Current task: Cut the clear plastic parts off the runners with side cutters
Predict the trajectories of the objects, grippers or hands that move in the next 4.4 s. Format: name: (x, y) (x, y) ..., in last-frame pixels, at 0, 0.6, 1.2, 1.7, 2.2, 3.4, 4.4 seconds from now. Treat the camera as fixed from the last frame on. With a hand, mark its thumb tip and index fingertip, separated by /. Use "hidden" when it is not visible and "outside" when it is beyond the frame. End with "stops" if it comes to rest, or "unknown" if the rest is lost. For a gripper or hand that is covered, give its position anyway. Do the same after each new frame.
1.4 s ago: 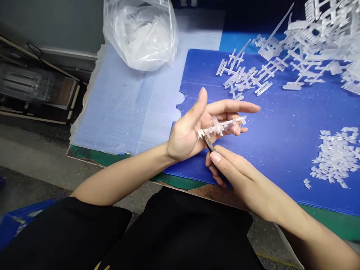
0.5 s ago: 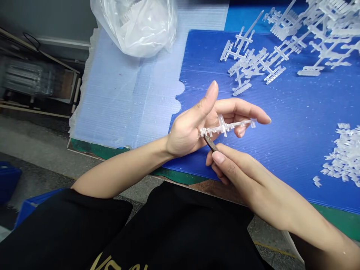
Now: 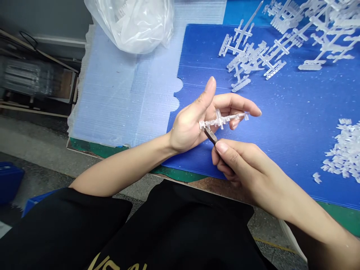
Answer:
side cutters with teal handles: (212, 137) (215, 136) (214, 136) (215, 136) (225, 127) (215, 132) (228, 125)
clear plastic runner: (220, 121) (223, 119) (222, 120) (223, 123) (220, 109) (214, 103) (218, 109)
left hand: (207, 62)/(260, 112) (212, 64)/(258, 111) (208, 61)/(258, 111) (215, 66)/(259, 119) (214, 62)/(254, 97) (191, 27)/(264, 86) (182, 47)/(259, 114)
right hand: (216, 140)/(224, 169) (219, 145)/(214, 164) (217, 144)/(213, 165) (219, 144)/(223, 171) (222, 138)/(234, 159) (209, 140)/(217, 158) (230, 133)/(231, 157)

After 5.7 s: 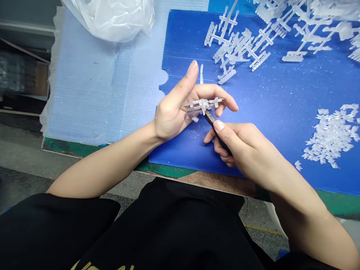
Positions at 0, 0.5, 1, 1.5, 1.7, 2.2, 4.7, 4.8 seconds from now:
side cutters with teal handles: (210, 120) (215, 114) (214, 114) (214, 115) (213, 117) (213, 114) hidden hidden
left hand: (176, 37)/(236, 108) (209, 73)/(239, 80) (206, 86)/(239, 73) (207, 89)/(239, 71) (208, 91)/(240, 76) (208, 89)/(236, 76) (305, 91)/(275, 82) (247, 79)/(226, 67)
right hand: (214, 118)/(209, 145) (215, 119)/(217, 145) (215, 121)/(214, 144) (214, 121)/(213, 143) (215, 123)/(214, 147) (214, 114)/(208, 140) unknown

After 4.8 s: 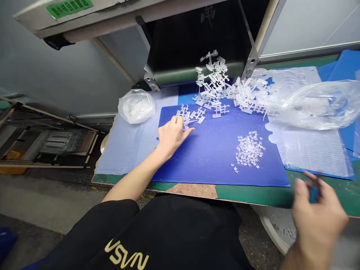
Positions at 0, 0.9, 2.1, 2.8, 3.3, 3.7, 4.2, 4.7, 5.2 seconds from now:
clear plastic runner: hidden (177, 140) (174, 140) (197, 135) (215, 137) (210, 136) (209, 131) stops
clear plastic runner: hidden (184, 113) (184, 113) (184, 113) (184, 113) (184, 113) (176, 121) (168, 152) (179, 151)
left hand: (192, 130)/(183, 127) (173, 141)/(175, 140) (173, 141)/(173, 142) (185, 140)/(187, 130) (197, 151)/(203, 143) (170, 124)/(171, 120) (172, 121)/(172, 123) (162, 155)/(167, 152) (172, 153)/(176, 151)

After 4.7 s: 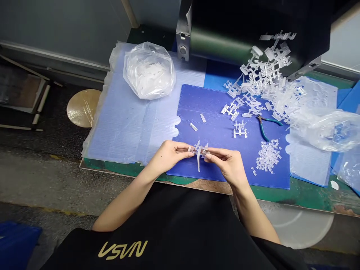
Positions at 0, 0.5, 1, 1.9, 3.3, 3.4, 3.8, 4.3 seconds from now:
clear plastic runner: (200, 151) (209, 150) (214, 141) (211, 133) (260, 133) stops
clear plastic runner: (232, 109) (232, 109) (232, 109) (232, 109) (199, 148) (197, 147) (187, 132) (196, 133)
left hand: (196, 154)/(197, 149) (205, 153)/(205, 148) (209, 137)/(205, 131) (209, 138)/(205, 134) (194, 151)/(196, 149) (193, 150)/(194, 148) (188, 137)/(186, 133) (197, 132)/(193, 130)
right hand: (205, 155)/(202, 147) (215, 156)/(211, 148) (220, 149)/(217, 143) (221, 139)/(223, 124) (204, 156)/(199, 148) (202, 153)/(198, 146) (200, 134)/(204, 119) (204, 139)/(202, 135)

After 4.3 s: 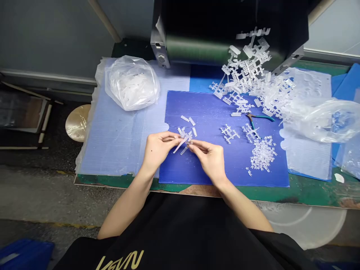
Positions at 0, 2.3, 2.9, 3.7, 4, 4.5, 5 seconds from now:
clear plastic runner: hidden (212, 91) (187, 106) (181, 142) (181, 145) (215, 138) (234, 134)
left hand: (183, 138)/(180, 136) (183, 134)/(185, 133) (183, 122)/(180, 108) (176, 151)/(176, 148) (175, 150)/(175, 147) (187, 141)/(186, 132) (205, 90)/(206, 73)
right hand: (190, 145)/(189, 141) (205, 79)/(210, 76) (192, 103)/(194, 106) (186, 147)/(186, 138) (184, 149)/(181, 145) (222, 143)/(219, 140) (258, 140)/(255, 133)

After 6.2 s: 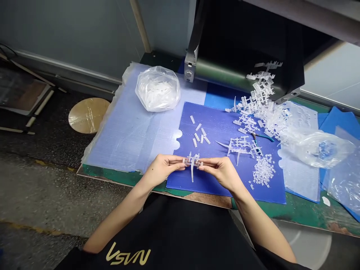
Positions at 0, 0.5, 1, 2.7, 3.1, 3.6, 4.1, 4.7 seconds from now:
clear plastic runner: (192, 161) (186, 147) (195, 153) hidden hidden hidden hidden hidden
left hand: (187, 164)/(188, 158) (185, 152)/(182, 148) (196, 152)/(191, 148) (207, 142)/(207, 138) (197, 149)/(197, 146) (189, 150)/(190, 146) (191, 146)/(189, 143) (198, 144)/(193, 140)
right hand: (199, 167)/(195, 159) (199, 148)/(201, 137) (209, 157)/(206, 150) unknown

